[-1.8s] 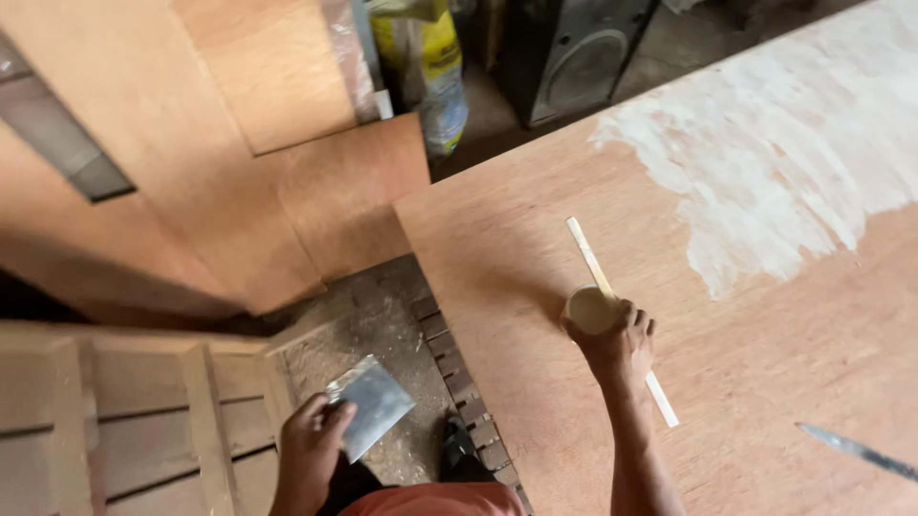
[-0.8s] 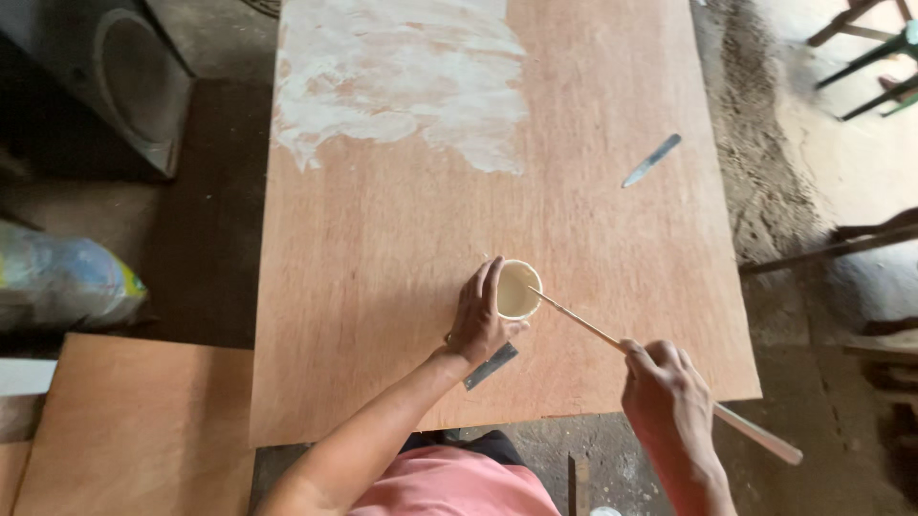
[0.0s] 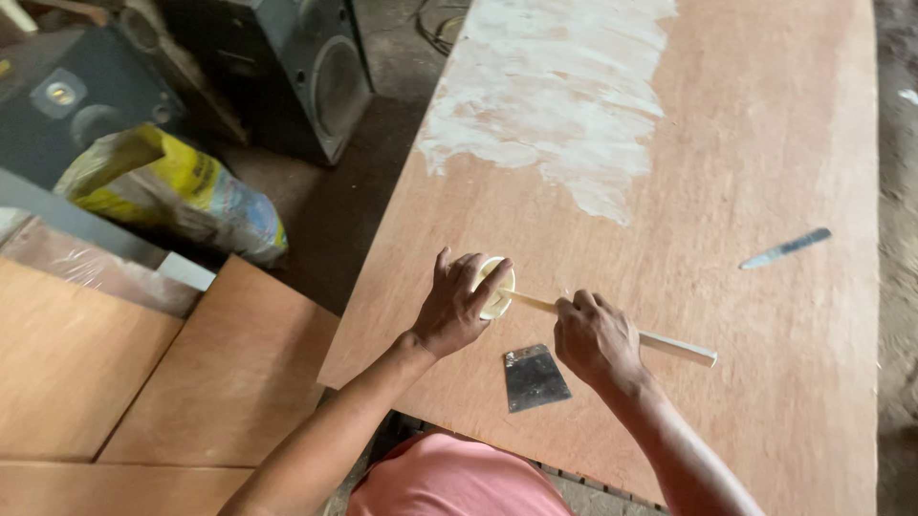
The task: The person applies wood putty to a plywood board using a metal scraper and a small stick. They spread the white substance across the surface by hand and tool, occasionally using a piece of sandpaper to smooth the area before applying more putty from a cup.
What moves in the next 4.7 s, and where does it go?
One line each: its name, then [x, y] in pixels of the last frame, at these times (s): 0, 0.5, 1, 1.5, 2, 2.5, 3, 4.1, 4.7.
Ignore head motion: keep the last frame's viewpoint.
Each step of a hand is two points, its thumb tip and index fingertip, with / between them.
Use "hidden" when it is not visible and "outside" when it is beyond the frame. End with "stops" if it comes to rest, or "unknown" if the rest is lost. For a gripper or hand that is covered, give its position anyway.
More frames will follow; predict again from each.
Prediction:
orange and white putty cup: [492, 288] [460, 285] [436, 298] [458, 307] [478, 305] [461, 303] [399, 318] [564, 312] [673, 291]
flat wooden stick: [602, 327] [602, 300] [595, 294] [632, 308] [588, 313] [577, 336] [569, 327] [679, 405] [754, 382]
left hand: [498, 305]/[507, 262] [476, 308]/[443, 244] [460, 322]/[407, 258] [470, 331]/[441, 273] [485, 329]/[480, 273] [474, 331]/[454, 269] [421, 339]/[369, 282] [570, 343]/[547, 267] [626, 329]/[620, 267]
right hand: [566, 318]/[566, 318] [587, 294]/[582, 291] [596, 299]/[580, 285] [615, 307]/[598, 297] [550, 315]/[544, 303] [568, 324]/[558, 326] [569, 329]/[552, 322] [662, 391]/[653, 384] [732, 384]/[749, 367]

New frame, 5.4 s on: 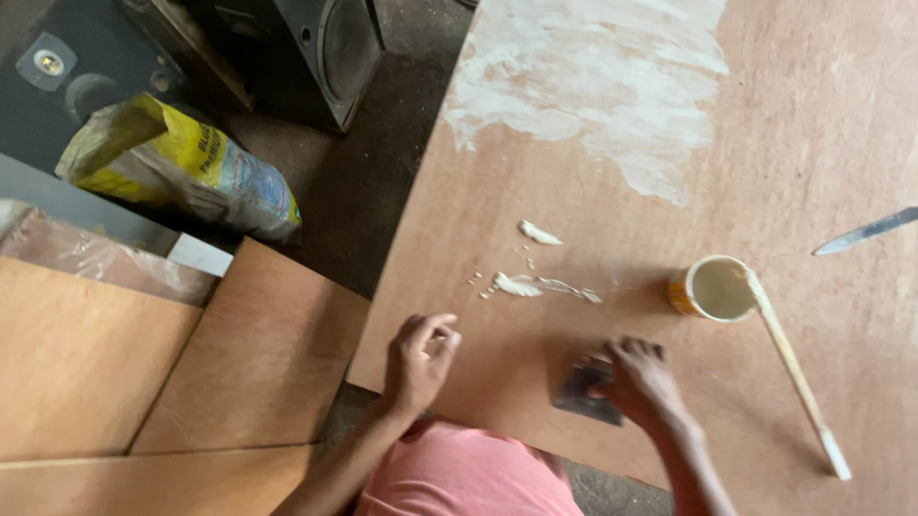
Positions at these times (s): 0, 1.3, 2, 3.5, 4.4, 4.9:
dark metal scraper blade: [590, 390] [463, 362] [494, 393] [559, 191] [673, 218] [681, 246]
left hand: [456, 332]/[452, 321] [415, 298]/[433, 274] [427, 241]/[451, 220] [594, 97]/[631, 73] [566, 112]/[622, 84] [565, 112]/[622, 83]
right hand: [597, 393]/[603, 347] [458, 366]/[463, 365] [494, 396]/[495, 397] [565, 199]/[561, 205] [660, 217]/[659, 220] [683, 243]/[681, 246]

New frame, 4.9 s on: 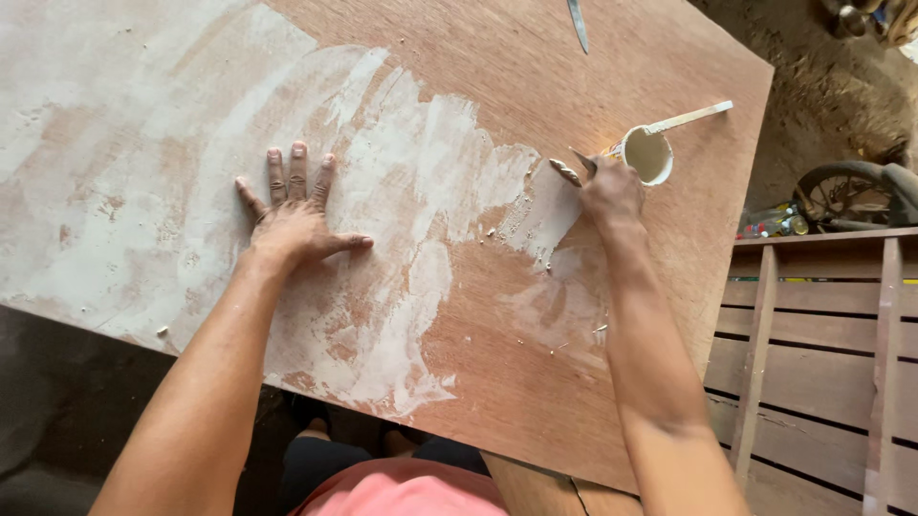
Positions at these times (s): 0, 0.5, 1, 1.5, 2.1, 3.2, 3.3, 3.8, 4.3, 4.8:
dark metal scraper blade: [577, 166] [462, 302] [462, 314] [481, 324] [471, 238] [394, 331] [402, 385] [466, 315] [539, 348] [617, 264]
left hand: [369, 242]/[325, 151] [365, 235]/[323, 144] [359, 240]/[317, 141] [357, 235]/[316, 135] [355, 235]/[315, 135] [356, 234]/[314, 140] [358, 230]/[315, 135] [362, 227]/[324, 132] [355, 232]/[317, 139] [398, 246]/[357, 142]
right hand: [585, 168]/[575, 166] [485, 288]/[481, 278] [498, 295]/[488, 299] [498, 315]/[492, 299] [472, 251]/[472, 243] [398, 343]/[398, 325] [418, 388]/[406, 363] [474, 326]/[473, 334] [551, 336]/[546, 338] [605, 273]/[605, 270]

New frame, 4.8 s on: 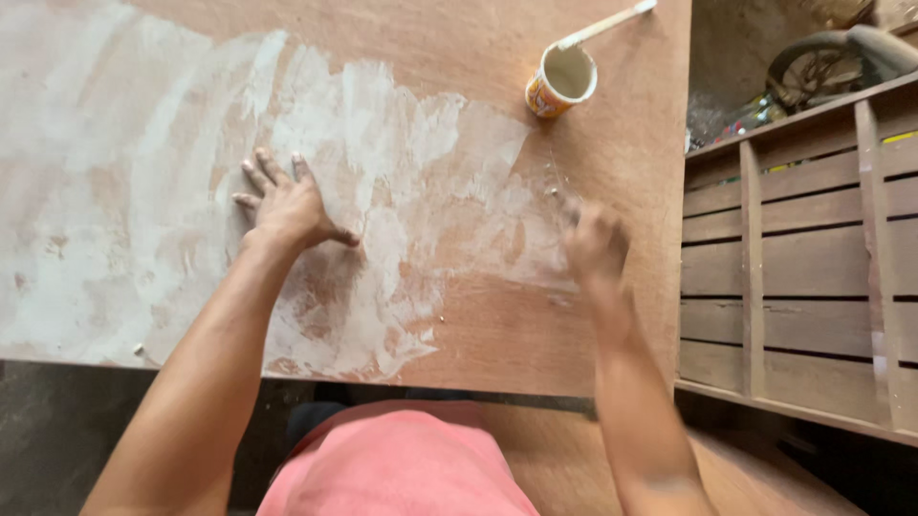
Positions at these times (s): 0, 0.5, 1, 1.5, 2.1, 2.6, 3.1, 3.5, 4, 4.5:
dark metal scraper blade: [569, 209] [583, 177] [519, 165] [495, 177] [461, 346] [522, 405] [318, 386] [217, 251] [215, 214] [205, 320]
left hand: [353, 248]/[287, 160] [360, 253]/[291, 166] [357, 256]/[287, 167] [352, 252]/[278, 163] [352, 253]/[286, 175] [215, 475]/[205, 437] [80, 494]/[40, 466] [53, 385]/[7, 335] [108, 359]/[50, 312] [110, 353]/[55, 305]
right hand: [559, 221]/[560, 219] [587, 186]/[568, 180] [530, 169]/[525, 154] [514, 180]/[499, 175] [480, 344]/[475, 335] [520, 412]/[537, 383] [324, 388]/[325, 358] [214, 260]/[206, 242] [229, 182]/[200, 189] [235, 314]/[214, 310]

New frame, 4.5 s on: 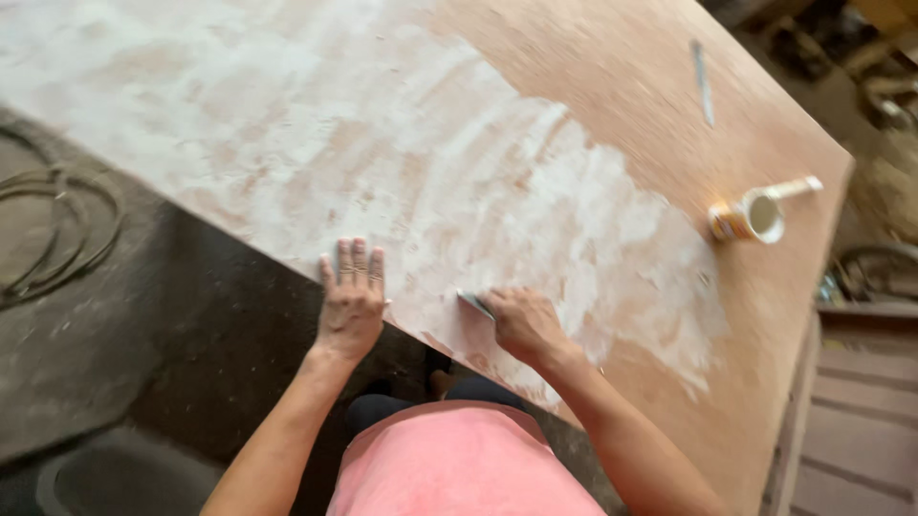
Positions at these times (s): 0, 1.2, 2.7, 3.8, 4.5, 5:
orange and white putty cup: [747, 219] [747, 219] [741, 241] [607, 275] [689, 371] [678, 386]
flat wooden stick: [790, 188] [790, 188] [783, 239] [811, 504] [825, 481] [801, 502]
dark metal scraper blade: [476, 304] [606, 422] [539, 432] [554, 344] stops
left hand: [382, 297]/[377, 248] [626, 436]/[622, 432] [553, 449]/[546, 440] [630, 318]/[637, 253] [703, 411]/[775, 379] [711, 432]/[773, 389]
right hand: [504, 310]/[486, 300] [647, 435]/[647, 421] [762, 277]/[782, 242] [808, 505]/[813, 474] [814, 468]/[814, 445] [829, 515]/[814, 497]

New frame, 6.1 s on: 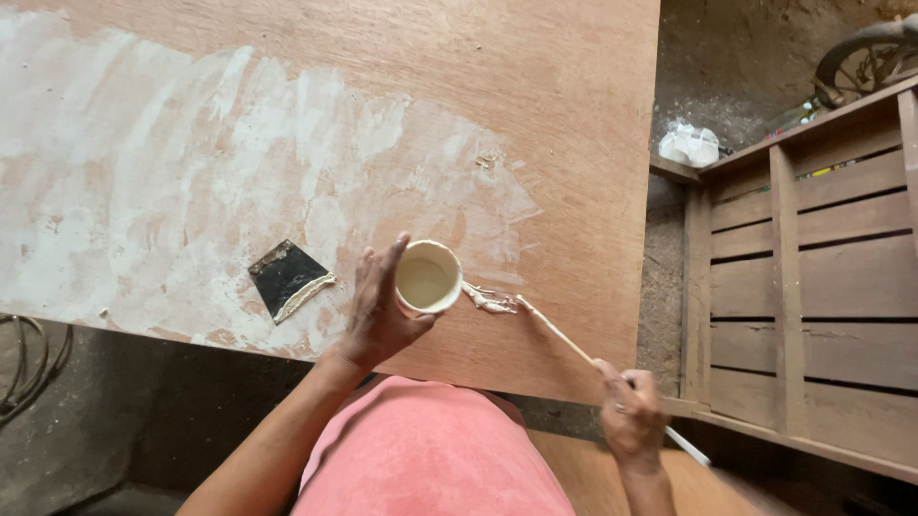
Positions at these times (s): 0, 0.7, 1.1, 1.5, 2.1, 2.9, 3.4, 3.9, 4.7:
orange and white putty cup: [426, 278] [491, 280] [492, 282] [469, 268] [448, 265] [212, 163] [151, 120] [137, 146] [137, 146]
flat wooden stick: [612, 378] [612, 339] [604, 350] [608, 327] [607, 337] [409, 190] [242, 94] [232, 119] [232, 119]
dark metal scraper blade: [290, 280] [290, 280] [290, 280] [290, 280] [290, 280] [290, 280] [290, 280] [282, 280] [569, 295]
left hand: [440, 311]/[404, 236] [484, 318]/[503, 254] [493, 317]/[489, 240] [482, 300]/[458, 221] [458, 299]/[429, 218] [253, 188]/[137, 129] [186, 150]/[68, 90] [150, 255]/[104, 227] [348, 227]/[311, 145]
right hand: [607, 376]/[599, 359] [574, 332]/[568, 314] [600, 346]/[596, 335] [600, 325]/[598, 315] [613, 348]/[610, 328] [427, 206]/[416, 180] [269, 102]/[247, 81] [288, 281]/[262, 243] [571, 295]/[576, 276]

